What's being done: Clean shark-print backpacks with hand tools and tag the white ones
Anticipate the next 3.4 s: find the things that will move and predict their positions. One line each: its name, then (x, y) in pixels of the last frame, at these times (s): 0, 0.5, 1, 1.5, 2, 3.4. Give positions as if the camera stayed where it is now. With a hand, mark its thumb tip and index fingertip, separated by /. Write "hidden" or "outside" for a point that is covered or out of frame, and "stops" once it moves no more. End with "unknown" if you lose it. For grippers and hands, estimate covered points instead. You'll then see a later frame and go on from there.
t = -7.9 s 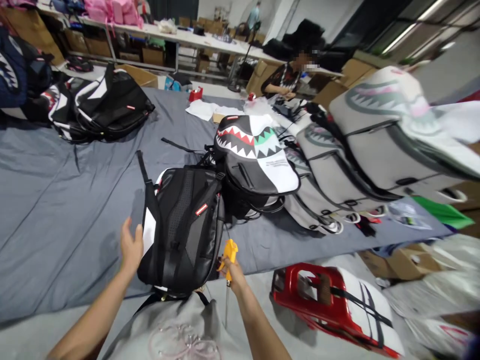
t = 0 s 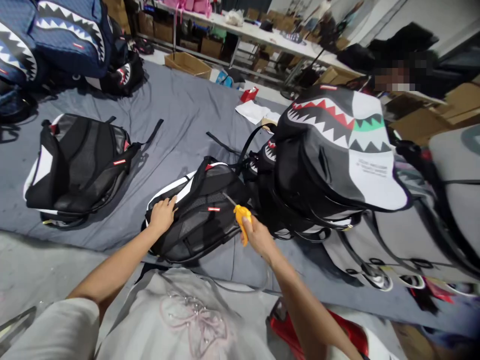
yellow air blow gun: (242, 218) (220, 223) (252, 217) (269, 248) (267, 245) (207, 280)
black and white shark backpack: (197, 215) (204, 213) (202, 213) (208, 217) (209, 213) (208, 211)
left hand: (176, 208)/(176, 197) (171, 202)/(180, 219) (194, 228)/(193, 212) (200, 233)/(201, 230) (212, 248)/(215, 231) (177, 209)/(191, 222)
right hand: (244, 216)/(241, 221) (225, 214)/(226, 219) (252, 221)/(257, 226) (270, 249)/(271, 257) (272, 244)/(276, 245) (204, 287)/(208, 293)

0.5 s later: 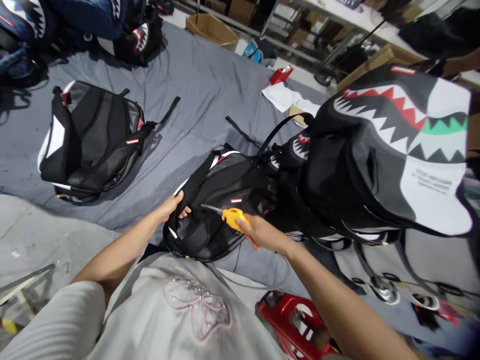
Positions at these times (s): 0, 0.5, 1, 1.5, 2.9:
yellow air blow gun: (234, 218) (271, 217) (285, 251) (283, 247) (212, 269)
left hand: (184, 189)/(191, 207) (205, 218)/(205, 202) (211, 225)/(212, 221) (221, 240)/(225, 224) (190, 197)/(202, 211)
right hand: (241, 209)/(241, 214) (271, 221)/(275, 226) (286, 252)/(284, 259) (290, 248)/(292, 248) (209, 275)/(212, 281)

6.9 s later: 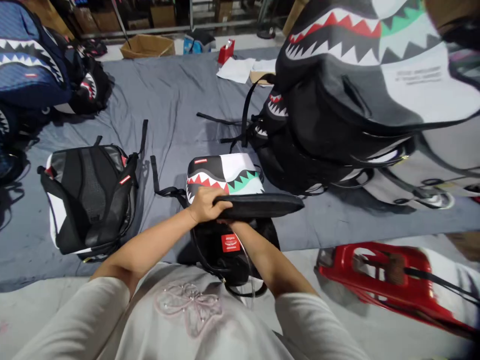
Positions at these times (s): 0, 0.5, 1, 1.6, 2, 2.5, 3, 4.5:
yellow air blow gun: hidden hidden hidden (230, 242) (233, 240) (232, 241) (218, 248) (239, 212)
black and white shark backpack: (229, 215) (215, 209) (196, 208) (210, 212) (216, 209) (216, 211) (212, 205) (215, 202)
left hand: (236, 208)/(226, 206) (216, 191)/(212, 203) (192, 187)/(189, 201) (198, 185)/(191, 196) (203, 185)/(193, 195) (203, 184)/(194, 194) (192, 174)/(189, 186) (190, 169)/(193, 179)

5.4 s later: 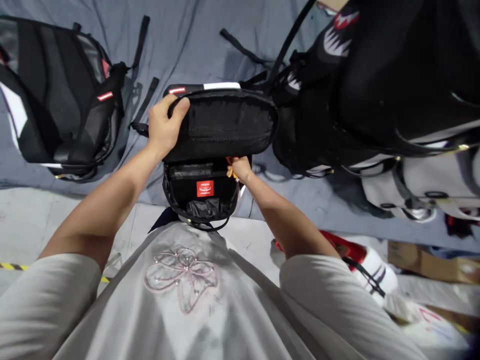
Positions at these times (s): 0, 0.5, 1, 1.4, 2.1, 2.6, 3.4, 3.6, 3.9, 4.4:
yellow air blow gun: (228, 166) (227, 166) (224, 163) (227, 163) (224, 177) (222, 175) (238, 161) (247, 169) (256, 185) (297, 190)
black and white shark backpack: (210, 155) (216, 157) (208, 154) (205, 153) (209, 142) (211, 146) (212, 148) (210, 156) (209, 158) (211, 167)
left hand: (191, 96)/(176, 111) (193, 136)/(175, 128) (174, 106)/(174, 117) (173, 94)/(171, 104) (173, 77)/(176, 92) (183, 94)/(183, 99) (210, 206)/(206, 204) (206, 204)/(203, 207) (204, 205)/(202, 210) (167, 179)/(159, 169)

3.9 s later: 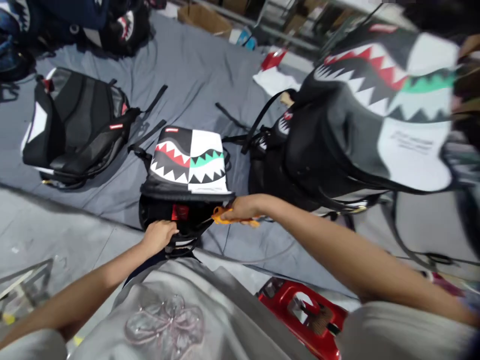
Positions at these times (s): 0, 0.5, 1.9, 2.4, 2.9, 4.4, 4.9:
yellow air blow gun: (221, 215) (259, 227) hidden hidden hidden (207, 168) (188, 169)
black and white shark backpack: (186, 185) (188, 193) hidden (335, 62) stops
black and white shark backpack: (75, 125) (75, 125) (75, 125) (75, 125) (91, 123) (172, 164) (172, 164)
left hand: (177, 229)/(175, 233) (148, 198)/(144, 188) unknown
right hand: (221, 224)/(233, 223) (249, 230)/(249, 232) unknown

